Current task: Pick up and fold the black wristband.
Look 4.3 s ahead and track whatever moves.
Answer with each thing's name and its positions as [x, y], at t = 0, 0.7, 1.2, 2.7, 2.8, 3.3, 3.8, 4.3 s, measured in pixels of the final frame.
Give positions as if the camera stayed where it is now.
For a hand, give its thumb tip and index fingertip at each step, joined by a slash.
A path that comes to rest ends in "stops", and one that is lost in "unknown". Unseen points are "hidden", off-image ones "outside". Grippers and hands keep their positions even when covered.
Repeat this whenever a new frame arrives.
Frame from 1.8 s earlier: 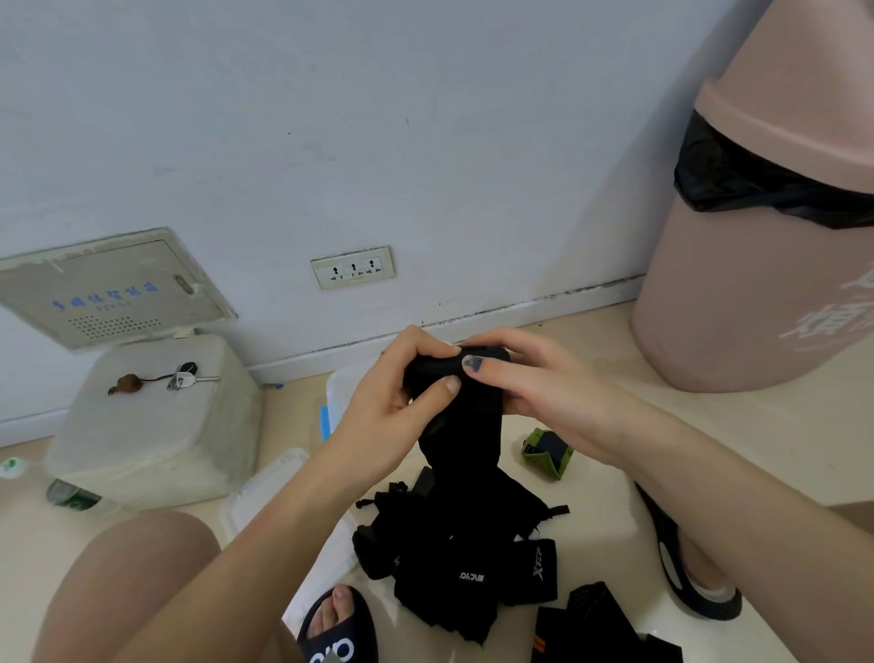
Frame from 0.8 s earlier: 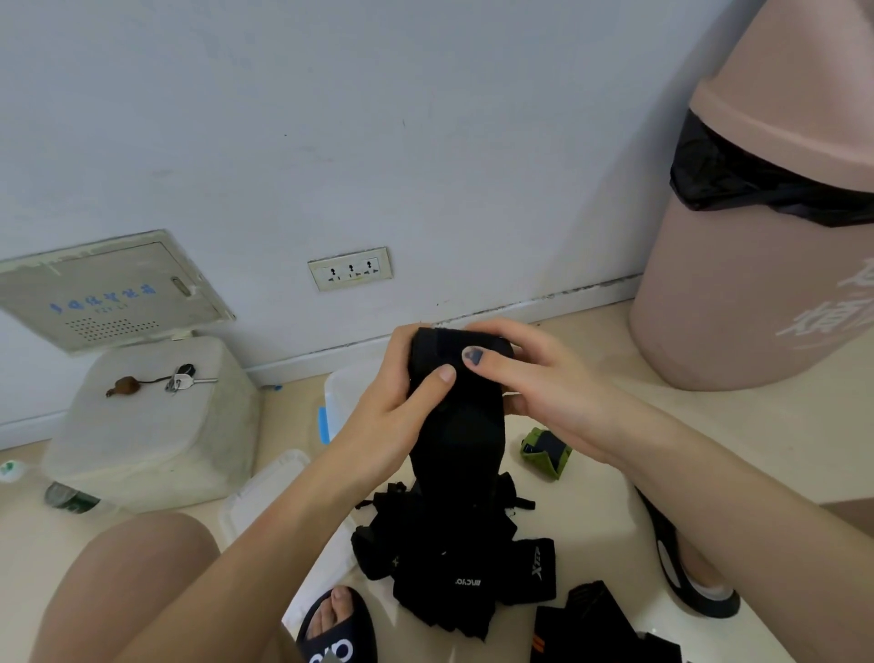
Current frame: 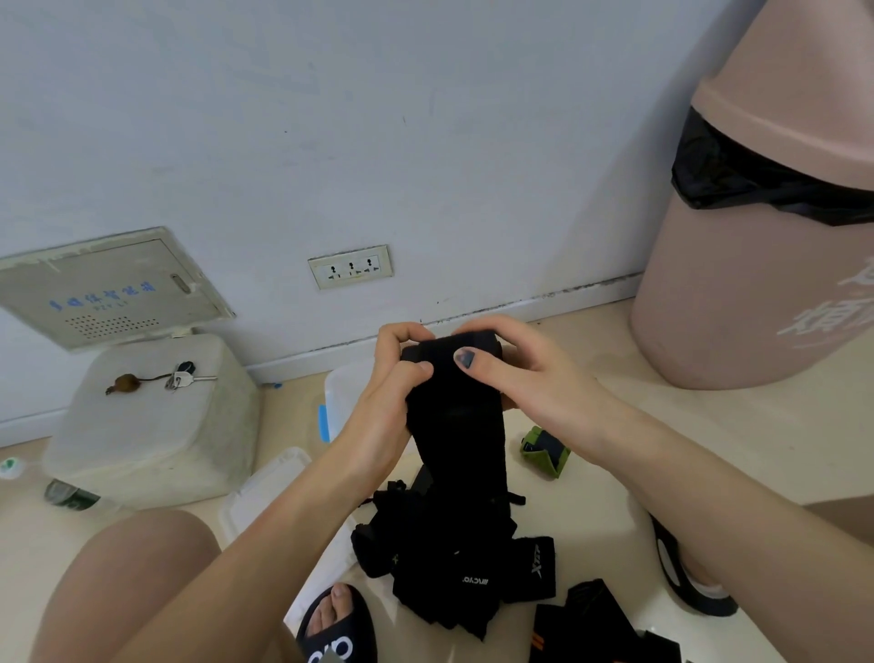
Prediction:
black wristband with yellow XUEYING logo: [455, 394] [437, 388] [452, 375] [468, 385] [470, 381] [468, 388] [457, 387] [474, 375]
left hand: [428, 367]/[436, 337] [420, 343]/[420, 330] [433, 345]/[433, 321] [451, 361]/[452, 328] [452, 351]/[449, 326] [440, 322]/[461, 341] [440, 352]/[448, 341] [456, 349]/[455, 330]
right hand: [462, 351]/[453, 343] [538, 266]/[527, 259] [557, 271]/[532, 280] [468, 324]/[461, 332] [471, 324]/[465, 330] [458, 359]/[464, 327] [466, 345]/[468, 292] [520, 276]/[496, 294]

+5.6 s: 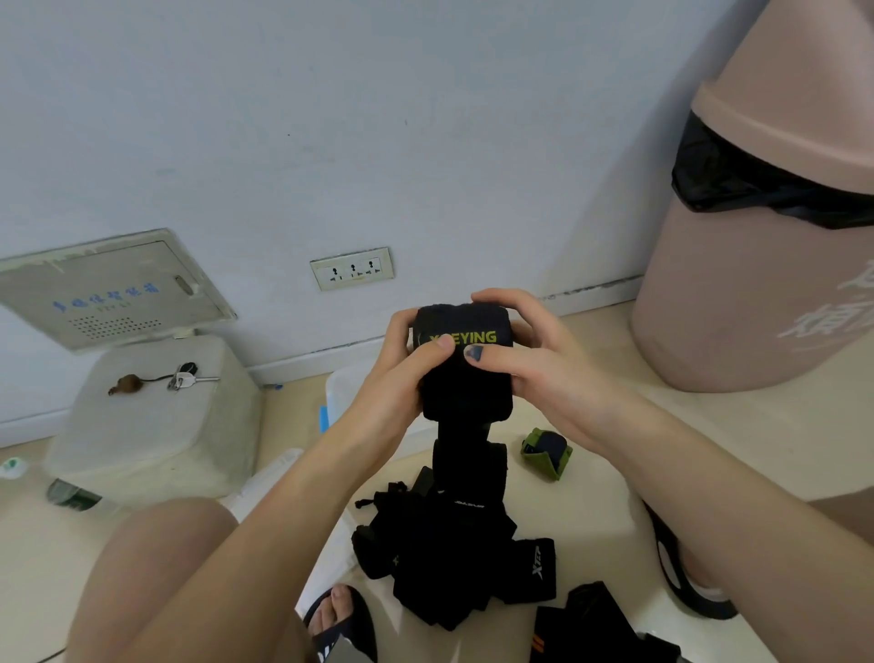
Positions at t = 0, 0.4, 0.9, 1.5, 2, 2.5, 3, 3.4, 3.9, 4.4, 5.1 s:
black wristband with yellow XUEYING logo: [464, 364] [464, 359] [452, 351] [453, 356] [455, 362] [426, 348] [435, 364] [445, 363] [477, 371] [517, 414] [522, 430]
left hand: [450, 343]/[447, 322] [449, 363]/[443, 313] [440, 342]/[432, 307] [440, 344]/[433, 308] [439, 349]/[436, 316] [407, 328]/[402, 297] [420, 341]/[409, 313] [431, 340]/[415, 316] [487, 374]/[489, 342] [491, 384]/[512, 383] [504, 381]/[517, 400]
right hand: [469, 354]/[469, 302] [466, 329]/[470, 311] [467, 412]/[458, 351] [472, 455]/[466, 425] [467, 462]/[456, 445] [484, 491]/[487, 487] [481, 400]/[452, 400] [468, 420]/[458, 409] [496, 355]/[493, 355] [513, 358]/[516, 381] [515, 369]/[509, 384]

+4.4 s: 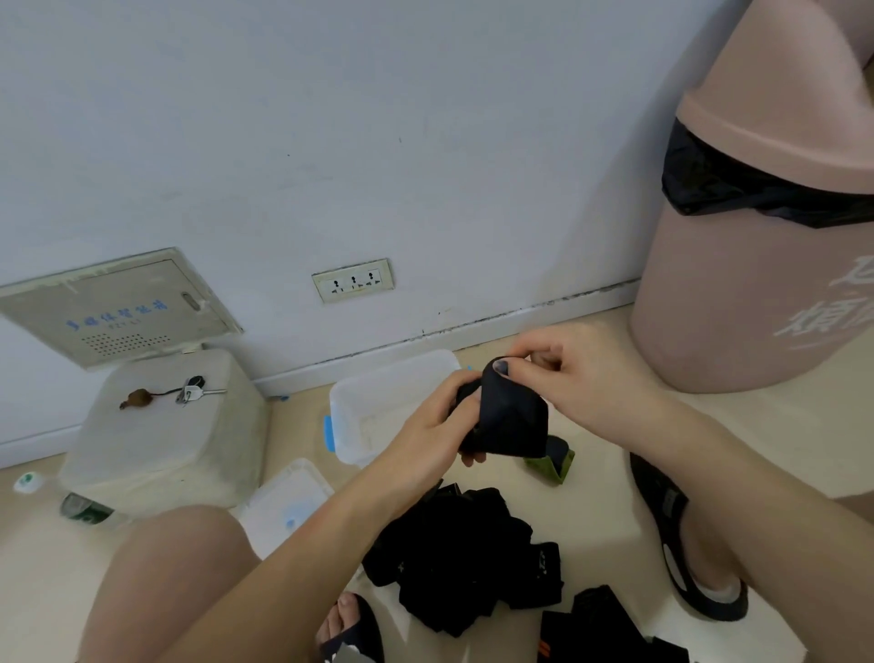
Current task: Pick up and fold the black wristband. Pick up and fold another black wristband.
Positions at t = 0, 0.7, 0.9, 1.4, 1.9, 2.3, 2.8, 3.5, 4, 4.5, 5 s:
black wristband with yellow XUEYING logo: [505, 414] [507, 427] [513, 436] [518, 461] [530, 466] [585, 471] [578, 482] [593, 492] stops
long plain black fabric band: hidden hidden hidden hidden hidden [463, 533] [465, 555] [463, 518] [509, 461] [501, 444] [499, 454]
left hand: [483, 387]/[504, 385] [495, 383]/[508, 401] [511, 403]/[508, 409] [524, 420]/[515, 435] [514, 429]/[524, 429] [471, 505]/[482, 481] [451, 527]/[471, 495] [449, 466]/[451, 473] [438, 517]/[449, 507] [463, 483]/[470, 479] [467, 535]/[484, 487]
right hand: [503, 361]/[506, 383] [507, 372]/[501, 387] [511, 386]/[497, 392] [504, 482]/[514, 425] [533, 494]/[540, 453] [580, 487]/[603, 467] [574, 498]/[591, 459] [484, 500]/[482, 509] [507, 469]/[503, 470] [469, 451]/[468, 448] [489, 454]/[489, 458]

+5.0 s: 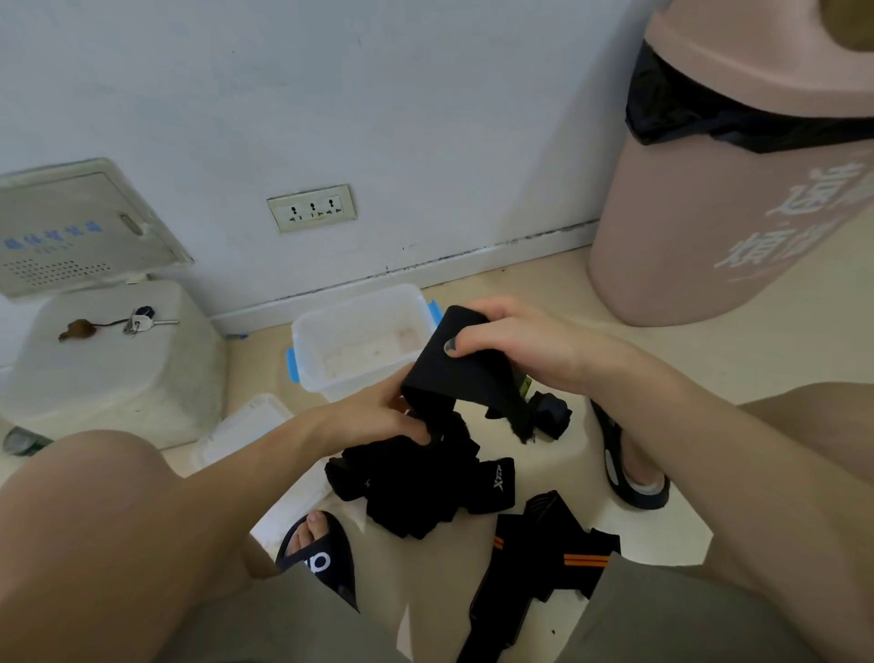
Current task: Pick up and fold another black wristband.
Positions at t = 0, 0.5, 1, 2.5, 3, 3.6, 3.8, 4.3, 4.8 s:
long plain black fabric band: [462, 372] [426, 390] [429, 397] [430, 588] stops
black XTEP support sleeve: [485, 485] [485, 485] [485, 485] [485, 485] [485, 485] [485, 485] [485, 485] [485, 485] [441, 459]
left hand: [430, 434]/[447, 391] [425, 365]/[440, 375] [404, 345]/[427, 356] [378, 517]/[367, 499] [404, 485]/[418, 449] [418, 483]/[437, 431] [424, 486]/[453, 440] [446, 466]/[451, 458] [421, 424]/[413, 419]
right hand: [451, 349]/[451, 351] [461, 307]/[474, 289] [445, 414]/[432, 404] [562, 506]/[574, 506] [536, 464]/[544, 470] [502, 445]/[508, 442] [509, 440]/[516, 439] [510, 434]/[518, 437] [470, 453]/[433, 414]

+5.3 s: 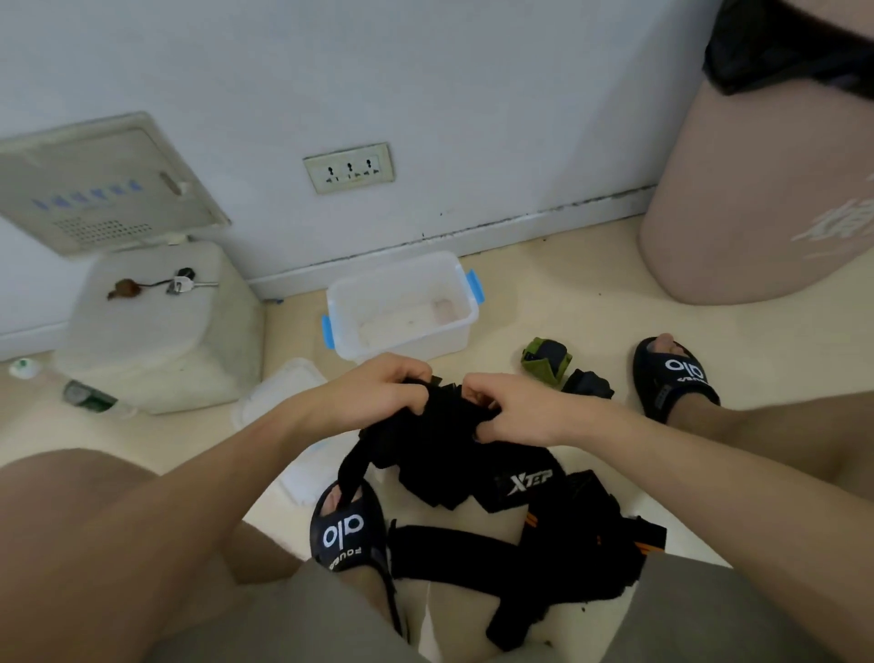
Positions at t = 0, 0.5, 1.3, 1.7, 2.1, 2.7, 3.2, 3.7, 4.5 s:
second black XUEYING wristband: hidden hidden [449, 444] [456, 430] [464, 394] [404, 382] [441, 365] [445, 345] [560, 427]
black XTEP support sleeve: [498, 468] [484, 538] stops
left hand: [420, 406]/[405, 401] [414, 563]/[417, 541] [436, 461]/[444, 426] [451, 443]/[451, 433] [460, 368]/[461, 359] [392, 360]/[416, 353] [332, 292]/[335, 293] [350, 294]/[352, 304] [393, 456]/[395, 423]
right hand: [480, 432]/[475, 415] [585, 435]/[572, 437] [550, 437]/[533, 431] [548, 425]/[532, 419] [495, 402]/[457, 332] [439, 374]/[423, 365] [452, 348]/[468, 358] [481, 347]/[490, 362] [514, 373]/[519, 381]

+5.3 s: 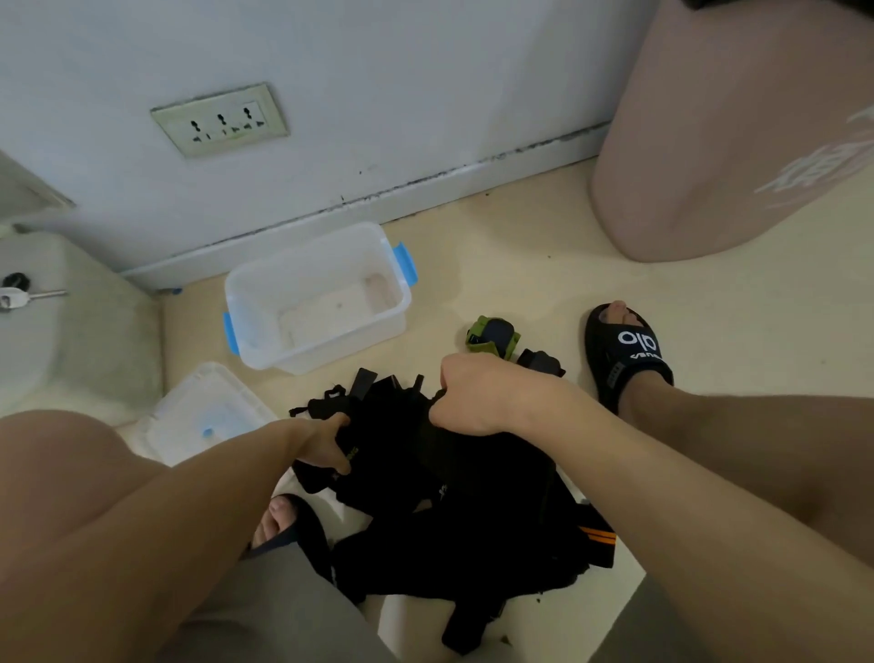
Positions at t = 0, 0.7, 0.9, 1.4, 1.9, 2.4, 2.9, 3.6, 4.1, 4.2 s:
second black XUEYING wristband: [492, 461] [488, 464] [477, 469] [440, 462] [414, 473] [405, 447] [390, 412] [355, 392] [387, 328] [386, 321]
left hand: [345, 469]/[345, 417] [340, 435]/[343, 427] [337, 437]/[345, 425] [340, 425]/[346, 411] [350, 438]/[360, 429] [300, 491]/[309, 455] [327, 425]/[353, 385] [238, 313]/[227, 269] [326, 353]/[330, 287] [359, 346]/[346, 290]
right hand: [439, 401]/[450, 401] [437, 407]/[445, 402] [431, 414]/[436, 413] [396, 426]/[375, 387] [350, 456]/[360, 438] [370, 432]/[387, 443] [367, 378]/[367, 385] [354, 365]/[322, 356] [370, 264]/[336, 236] [367, 257]/[336, 226]

